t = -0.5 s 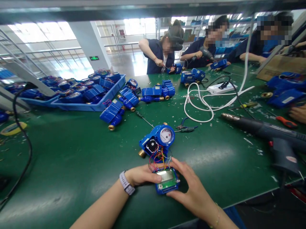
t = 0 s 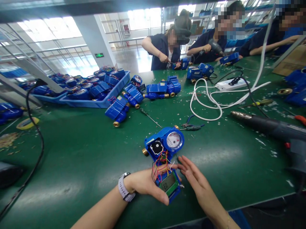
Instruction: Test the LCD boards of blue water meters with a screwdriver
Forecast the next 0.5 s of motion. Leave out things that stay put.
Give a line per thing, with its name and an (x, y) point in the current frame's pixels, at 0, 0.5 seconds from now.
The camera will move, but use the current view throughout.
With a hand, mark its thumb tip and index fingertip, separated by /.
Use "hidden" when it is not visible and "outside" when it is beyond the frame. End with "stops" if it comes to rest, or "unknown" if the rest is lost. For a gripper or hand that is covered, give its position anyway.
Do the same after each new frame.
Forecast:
LCD board in blue housing: (168, 185) (161, 173)
blue water meter body with white dial: (164, 144) (150, 139)
left hand: (170, 214)/(181, 167) (164, 193)/(166, 155)
right hand: (187, 169)/(181, 156) (172, 138)/(167, 133)

